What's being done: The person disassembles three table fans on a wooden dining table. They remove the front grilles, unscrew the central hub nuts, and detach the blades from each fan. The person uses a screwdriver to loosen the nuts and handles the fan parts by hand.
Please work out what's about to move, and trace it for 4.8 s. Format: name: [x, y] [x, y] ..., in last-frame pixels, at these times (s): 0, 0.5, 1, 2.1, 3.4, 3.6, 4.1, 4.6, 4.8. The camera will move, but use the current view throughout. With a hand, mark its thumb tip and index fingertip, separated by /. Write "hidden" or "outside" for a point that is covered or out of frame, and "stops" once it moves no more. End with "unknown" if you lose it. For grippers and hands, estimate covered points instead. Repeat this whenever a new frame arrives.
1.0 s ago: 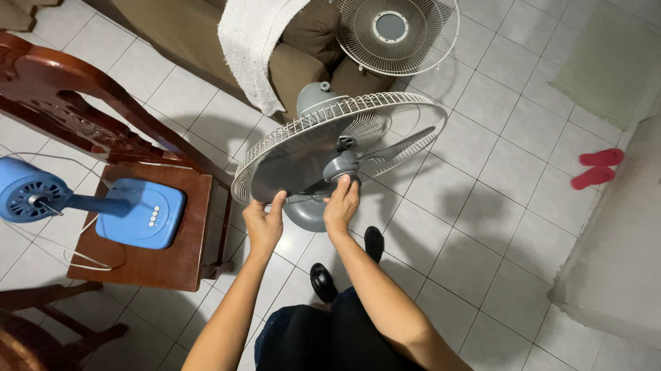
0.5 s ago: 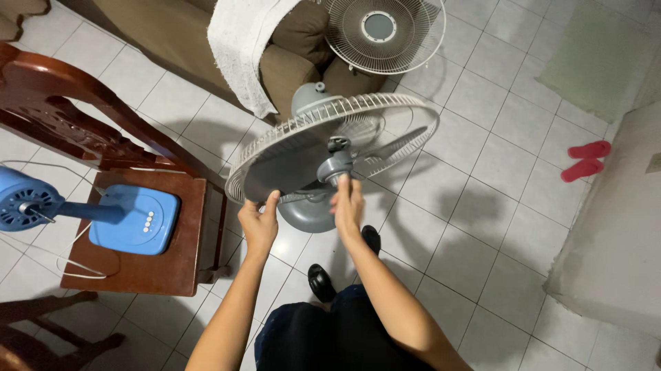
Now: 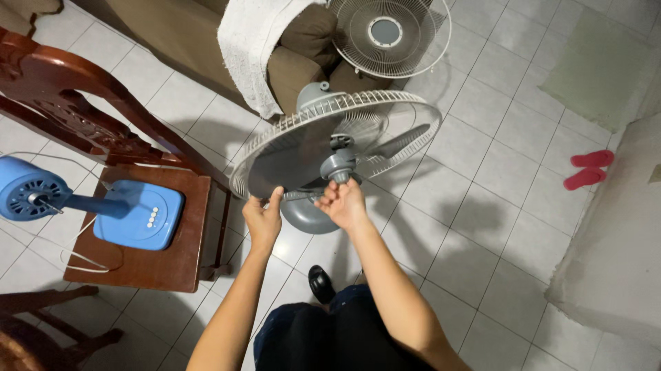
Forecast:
right hand: [350, 173]/[333, 186] [336, 181]/[350, 181] [352, 173]/[343, 187] [352, 173]/[336, 185] [348, 173]/[333, 184] [348, 175]/[342, 182] [353, 169]/[333, 183] [351, 169]/[336, 181] [353, 169]/[339, 184]

